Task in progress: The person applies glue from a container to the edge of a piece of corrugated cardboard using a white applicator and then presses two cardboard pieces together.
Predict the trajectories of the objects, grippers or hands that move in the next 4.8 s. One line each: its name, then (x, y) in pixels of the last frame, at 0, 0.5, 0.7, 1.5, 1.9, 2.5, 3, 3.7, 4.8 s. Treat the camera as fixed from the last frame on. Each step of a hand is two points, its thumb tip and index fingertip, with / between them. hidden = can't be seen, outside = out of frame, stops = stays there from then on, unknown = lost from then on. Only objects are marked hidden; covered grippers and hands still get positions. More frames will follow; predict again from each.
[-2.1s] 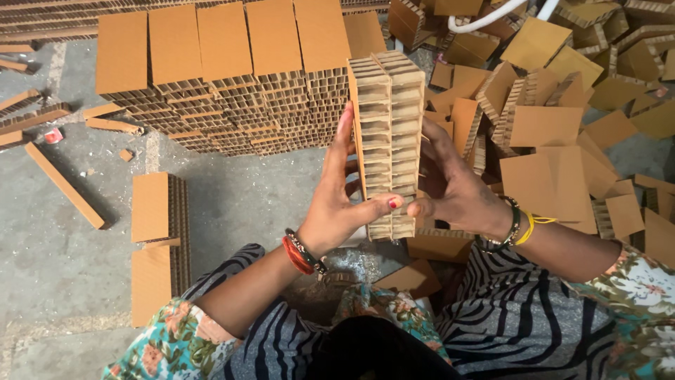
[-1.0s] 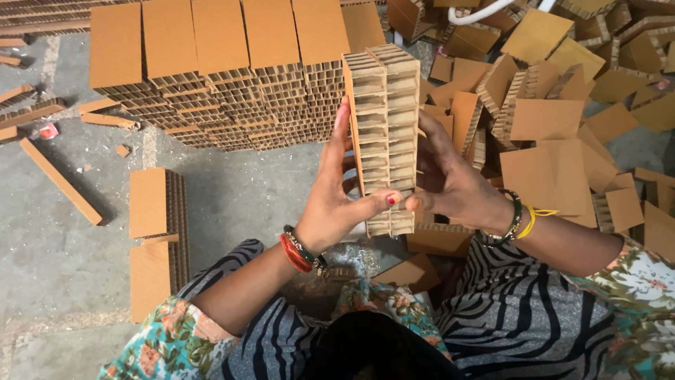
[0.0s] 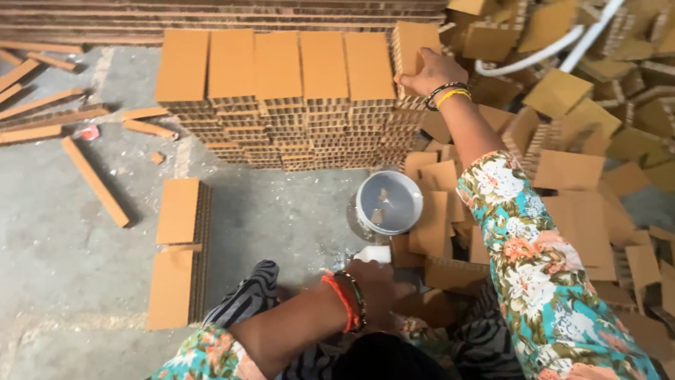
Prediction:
double-layer honeycomb cardboard block: (418, 58) (411, 62) (408, 67) (435, 73) stops
brown honeycomb cardboard panel: (430, 224) (430, 224) (430, 224) (432, 232) (423, 236) (419, 250) (432, 236) (437, 223) (375, 169)
white foam applicator: (373, 254) (373, 254) (373, 254) (373, 254) hidden hidden hidden hidden (423, 181)
left hand: (394, 330)/(405, 293) (393, 314)/(402, 291) (393, 316)/(403, 291) (370, 273)/(374, 244) (409, 237)/(381, 198) (398, 224)/(408, 221) (392, 204)/(410, 220) (393, 199)/(397, 176) (322, 154)/(361, 155)
right hand: (398, 83)/(423, 51) (393, 90)/(419, 63) (399, 86)/(419, 67) (438, 221)/(444, 199) (441, 205)/(432, 192) (431, 207)/(443, 221) (442, 225)/(458, 235) (457, 170)/(434, 156) (434, 193)/(410, 174)

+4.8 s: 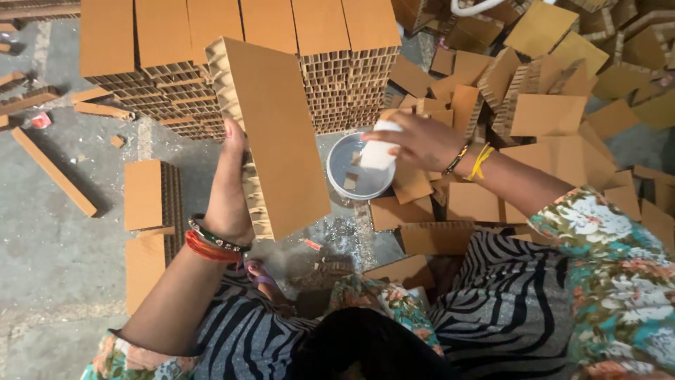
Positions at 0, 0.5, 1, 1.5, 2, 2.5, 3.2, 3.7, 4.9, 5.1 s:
brown honeycomb cardboard panel: (272, 137) (290, 139) (291, 137) (296, 142) (315, 155) (336, 182) (319, 166) (339, 163) (328, 177) (318, 175)
white foam applicator: (380, 146) (370, 165) (370, 151) (392, 152) (410, 108) (414, 131) (412, 242) (419, 204) (429, 111) (407, 136)
left hand: (229, 127)/(283, 125) (257, 121)/(302, 122) (254, 118)/(303, 126) (264, 122)/(309, 131) (278, 131)/(332, 142) (305, 151)/(340, 152) (287, 138)/(335, 153) (309, 155)/(344, 158) (296, 143)/(335, 154) (286, 141)/(327, 150)
right hand: (388, 157)/(361, 139) (376, 183)/(371, 149) (380, 172)/(384, 143) (402, 163)/(408, 142) (369, 151)/(372, 116) (367, 169)/(372, 131) (412, 259)/(375, 233) (386, 222)/(367, 195) (378, 137)/(383, 112) (366, 172)/(367, 146)

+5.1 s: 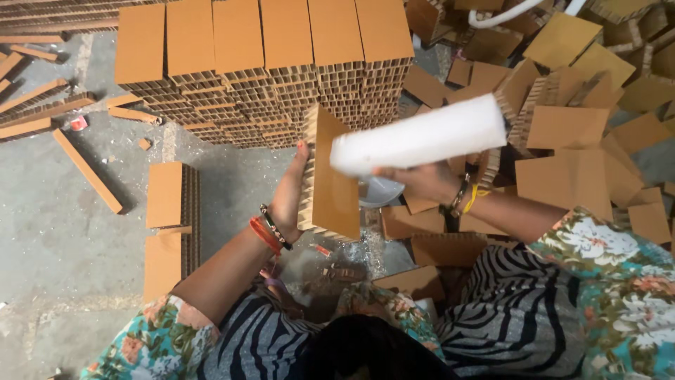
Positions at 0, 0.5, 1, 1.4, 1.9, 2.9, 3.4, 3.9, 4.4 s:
brown honeycomb cardboard panel: (330, 175) (289, 138) (298, 141) (305, 145) (291, 142) (366, 199) (368, 206) (364, 199) (364, 201)
brown honeycomb cardboard panel: (483, 223) (483, 223) (483, 223) (483, 223) (481, 209) (367, 204) (369, 205) (373, 194) (376, 196)
white foam applicator: (419, 137) (413, 150) (434, 181) (380, 233) (359, 235) stops
left hand: (301, 141)/(340, 151) (249, 118)/(295, 120) (260, 120)/(305, 121) (272, 125)/(309, 126) (257, 125)/(297, 132) (378, 215)/(355, 151) (385, 221)/(358, 155) (381, 205)/(338, 141) (381, 210)/(331, 133)
right hand: (378, 174)/(380, 149) (396, 183)/(389, 161) (429, 191)/(413, 183) (404, 240)/(394, 218) (487, 230)/(468, 188) (396, 218)/(387, 116) (397, 224)/(387, 125) (396, 219)/(393, 126) (398, 222)/(389, 135)

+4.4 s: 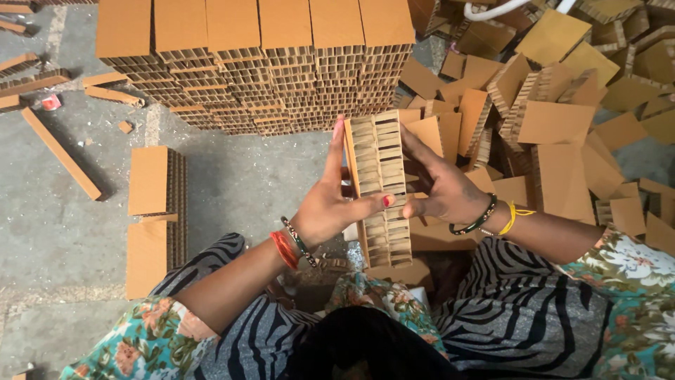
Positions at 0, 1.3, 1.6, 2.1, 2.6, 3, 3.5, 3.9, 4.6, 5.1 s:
brown honeycomb cardboard panel: (367, 192) outside outside outside outside hidden hidden hidden hidden hidden
brown honeycomb cardboard panel: (393, 188) outside outside (389, 16) stops
brown honeycomb cardboard panel: (443, 237) (443, 237) (443, 237) (443, 237) (427, 200) (324, 144) (304, 135) (294, 140) (289, 119) (325, 128)
white foam applicator: (351, 232) (351, 232) (351, 232) (351, 232) (351, 232) (356, 229) (361, 226) (364, 236) (396, 134) (385, 142)
left hand: (384, 202)/(332, 120) (365, 274)/(376, 215) (366, 274)/(372, 221) (350, 249)/(342, 211) (341, 202)/(338, 169) (335, 151)/(293, 99) (327, 138)/(262, 80) (271, 109)/(299, 103) (239, 98)/(298, 101) (275, 96)/(337, 106)
right hand: (403, 214)/(393, 124) outside (364, 1)/outside (441, 103)/(438, 80) (448, 223)/(429, 178) (349, 178)/(344, 123) (373, 245)/(349, 237) (378, 243)/(352, 231) (395, 141)/(410, 109) (385, 159)/(390, 135)

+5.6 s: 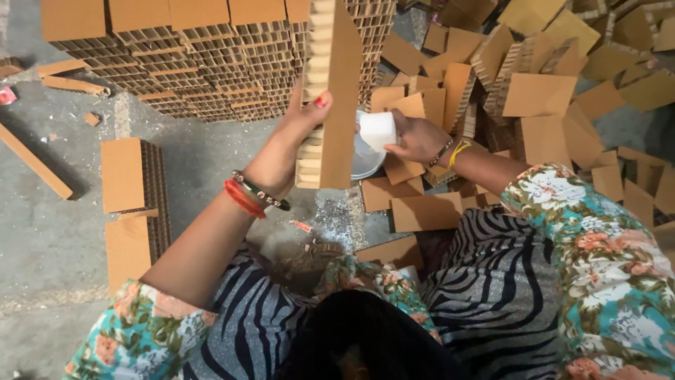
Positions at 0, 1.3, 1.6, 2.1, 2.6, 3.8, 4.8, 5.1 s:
brown honeycomb cardboard panel: (331, 95) (347, 145) (351, 121) (348, 134) (364, 169) (334, 130) (339, 148) (330, 146)
white foam applicator: (377, 131) (460, 107) (455, 187) (447, 228) (484, 97) (497, 127) (496, 86) (436, 124)
left hand: (328, 99)/(323, 64) (332, 116)/(358, 115) (333, 110)/(364, 113) (322, 110)/(353, 119) (348, 133)/(375, 149) (290, 109)/(329, 117) (310, 122)/(342, 131) (308, 119)/(341, 131)
right hand: (388, 146)/(389, 111) (397, 133)/(409, 104) (400, 202)/(386, 184) (408, 219)/(384, 207) (415, 117)/(418, 97) (436, 141)/(431, 106) (413, 124)/(417, 99) (382, 158)/(389, 129)

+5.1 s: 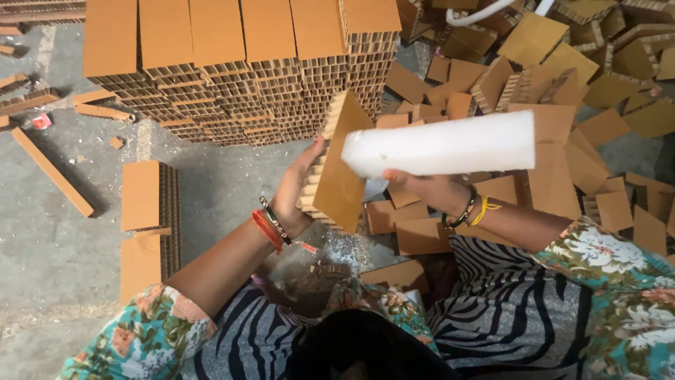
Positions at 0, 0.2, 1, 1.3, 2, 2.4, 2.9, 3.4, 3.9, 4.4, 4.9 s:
brown honeycomb cardboard panel: (337, 164) (329, 148) (315, 114) (320, 117) (306, 124) (305, 127) (332, 129) (368, 155) (366, 167) stops
brown honeycomb cardboard panel: (496, 192) (496, 192) (496, 192) (496, 192) (496, 192) (496, 192) (459, 186) (380, 150) (364, 152) (369, 158) (373, 162)
white foam applicator: (439, 145) (423, 173) (421, 186) (395, 205) (355, 240) stops
left hand: (319, 139)/(349, 150) (304, 130)/(333, 136) (279, 106)/(312, 103) (284, 104)/(320, 105) (267, 114)/(300, 111) (262, 114)/(304, 112) (305, 126)/(325, 101) (376, 188)/(347, 104) (380, 191)/(348, 118) (381, 195)/(339, 112) (384, 200)/(338, 111)
right hand: (388, 177)/(395, 149) (379, 212)/(375, 179) (413, 193)/(397, 180) (400, 227)/(388, 205) (469, 232)/(444, 195) (507, 241)/(477, 200) (485, 213)/(473, 171) (399, 189)/(411, 94) (398, 196)/(399, 111) (405, 198)/(392, 122) (407, 205)/(393, 126)

